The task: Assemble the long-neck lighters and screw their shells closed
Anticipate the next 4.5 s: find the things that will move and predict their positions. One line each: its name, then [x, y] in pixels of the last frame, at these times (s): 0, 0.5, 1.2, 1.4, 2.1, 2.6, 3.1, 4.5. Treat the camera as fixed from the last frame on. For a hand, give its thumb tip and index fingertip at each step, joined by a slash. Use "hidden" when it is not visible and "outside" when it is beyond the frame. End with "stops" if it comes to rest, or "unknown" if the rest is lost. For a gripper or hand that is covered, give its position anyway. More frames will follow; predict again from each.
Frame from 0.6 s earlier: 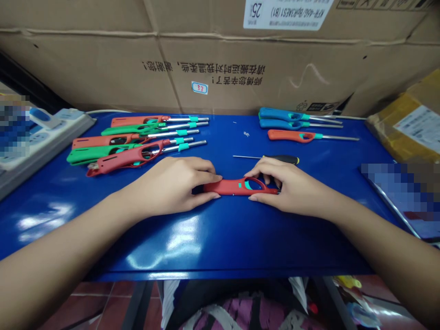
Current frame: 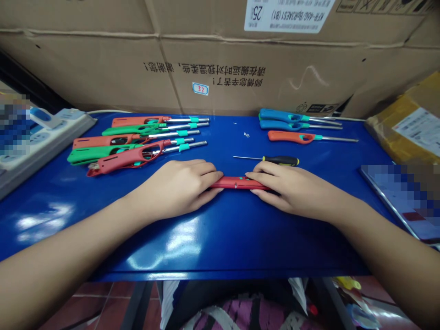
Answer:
red long-neck lighter: [239, 183] [240, 183] [246, 177] [245, 182] [241, 175] [238, 187] [224, 170] [229, 187]
left hand: [222, 189]/[220, 181] [221, 186]/[213, 185] [234, 187]/[239, 170] [233, 192]/[243, 179] [224, 176]/[230, 168] [229, 196]/[230, 191] [217, 178]/[205, 180] [227, 197]/[211, 203]
right hand: [255, 191]/[246, 180] [255, 190]/[257, 185] [255, 184]/[245, 168] [251, 191]/[240, 176] [262, 182]/[266, 185] [253, 197]/[256, 192] [265, 177]/[261, 160] [256, 191]/[260, 197]

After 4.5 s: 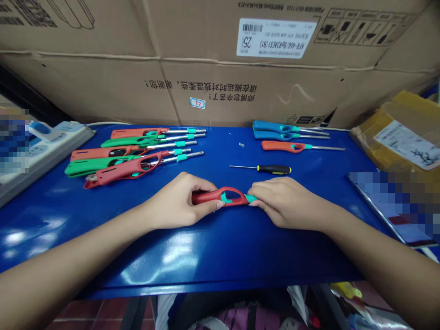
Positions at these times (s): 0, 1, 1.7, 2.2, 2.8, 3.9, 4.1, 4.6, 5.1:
red long-neck lighter: [225, 196] [226, 195] [229, 183] [237, 191] [240, 190] [242, 194] [242, 193] [241, 183] [240, 195]
left hand: [224, 206]/[209, 212] [225, 204]/[215, 212] [218, 175]/[216, 195] [225, 196]/[230, 181] [232, 199]/[228, 181] [230, 201]/[234, 192] [234, 203]/[235, 183] [233, 190]/[234, 176] [235, 208]/[239, 192]
right hand: [252, 200]/[256, 206] [248, 201]/[248, 201] [258, 188]/[261, 189] [257, 202]/[250, 189] [242, 204]/[240, 197] [243, 203]/[243, 198] [243, 199]/[245, 199] [253, 193]/[239, 183] [248, 200]/[238, 189]

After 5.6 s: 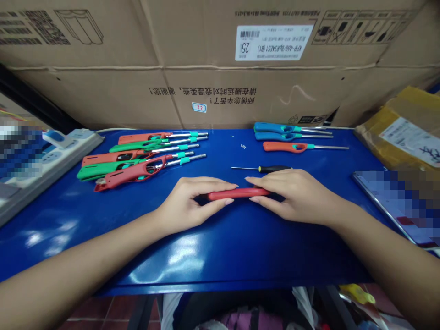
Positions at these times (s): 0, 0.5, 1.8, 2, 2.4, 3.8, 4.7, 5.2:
black and yellow screwdriver: [269, 169] [269, 169] [272, 162] [274, 163] [273, 163] [271, 156] [272, 163] [267, 178]
left hand: [231, 202]/[239, 187] [231, 204]/[239, 192] [226, 201]/[231, 187] [226, 202]/[231, 187] [227, 204]/[233, 188] [228, 190]/[231, 186] [226, 194]/[228, 190] [227, 195]/[228, 193]
right hand: [254, 197]/[246, 182] [251, 201]/[241, 184] [271, 167]/[271, 166] [273, 166]/[274, 165] [269, 165]/[272, 164] [273, 136]/[272, 147] [273, 149]/[272, 152] [248, 182]/[257, 174]

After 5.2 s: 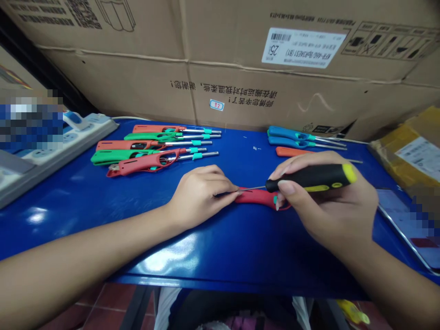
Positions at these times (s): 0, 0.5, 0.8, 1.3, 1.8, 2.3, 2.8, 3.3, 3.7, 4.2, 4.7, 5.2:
black and yellow screwdriver: [296, 181] [299, 170] [299, 173] [301, 178] [298, 178] [295, 177] [297, 179] [289, 177] [265, 171] [282, 185] [275, 176] [275, 177]
left hand: [241, 195]/[242, 193] [243, 207]/[248, 187] [246, 209]/[249, 192] [246, 211]/[250, 194] [248, 211]/[250, 195] [247, 212]/[249, 196] [248, 213]/[250, 196] [249, 213]/[250, 195] [243, 212]/[250, 196] stops
right hand: [274, 183]/[285, 175] [284, 164]/[289, 165] [283, 170]/[286, 171] [282, 173]/[287, 175] [278, 176]/[284, 177] [276, 174]/[282, 176] [275, 175]/[284, 177] [267, 179]/[286, 145] [251, 178]/[245, 143] [258, 178]/[264, 152] [274, 179]/[260, 138] [263, 183]/[253, 150]

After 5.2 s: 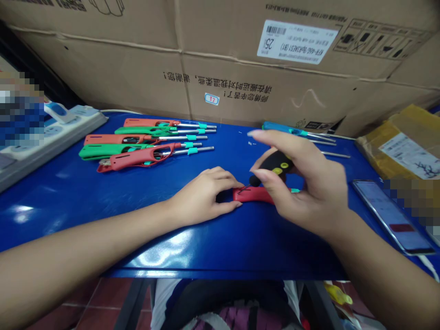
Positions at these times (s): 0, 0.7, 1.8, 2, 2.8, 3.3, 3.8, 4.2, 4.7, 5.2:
red long-neck lighter: [260, 194] [260, 195] [261, 194] [260, 195] [257, 196] [259, 196] [259, 196] [250, 198] [260, 194] [262, 195]
black and yellow screwdriver: [269, 168] [268, 167] [270, 164] [276, 166] [261, 169] [265, 167] [269, 169] [264, 175] [263, 168] [264, 169]
right hand: [258, 174]/[249, 141] [263, 179]/[252, 137] [275, 170]/[262, 122] [259, 167]/[255, 143] [251, 180]/[244, 152] [254, 175]/[250, 146] [255, 177]/[250, 151] [252, 187]/[243, 156] [265, 171]/[246, 140] [271, 174]/[247, 145]

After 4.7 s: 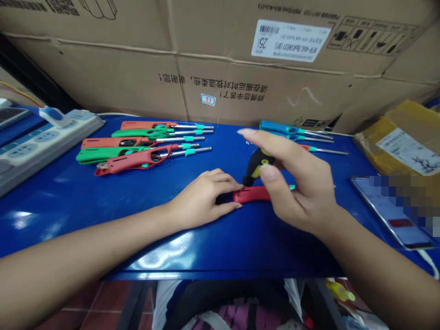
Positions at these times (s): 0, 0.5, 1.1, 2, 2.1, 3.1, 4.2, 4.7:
red long-neck lighter: [258, 193] [259, 194] [259, 193] [255, 195] [255, 196] [259, 192] [251, 196] [248, 199]
black and yellow screwdriver: [256, 167] [257, 168] [258, 165] [255, 170] [252, 178] [261, 167] [271, 167] [266, 177]
right hand: [259, 170]/[238, 140] [265, 173]/[239, 144] [265, 169]/[241, 137] [263, 176]/[234, 152] [258, 182]/[232, 166] [264, 174]/[243, 150] [260, 181]/[250, 153] [251, 183]/[242, 163]

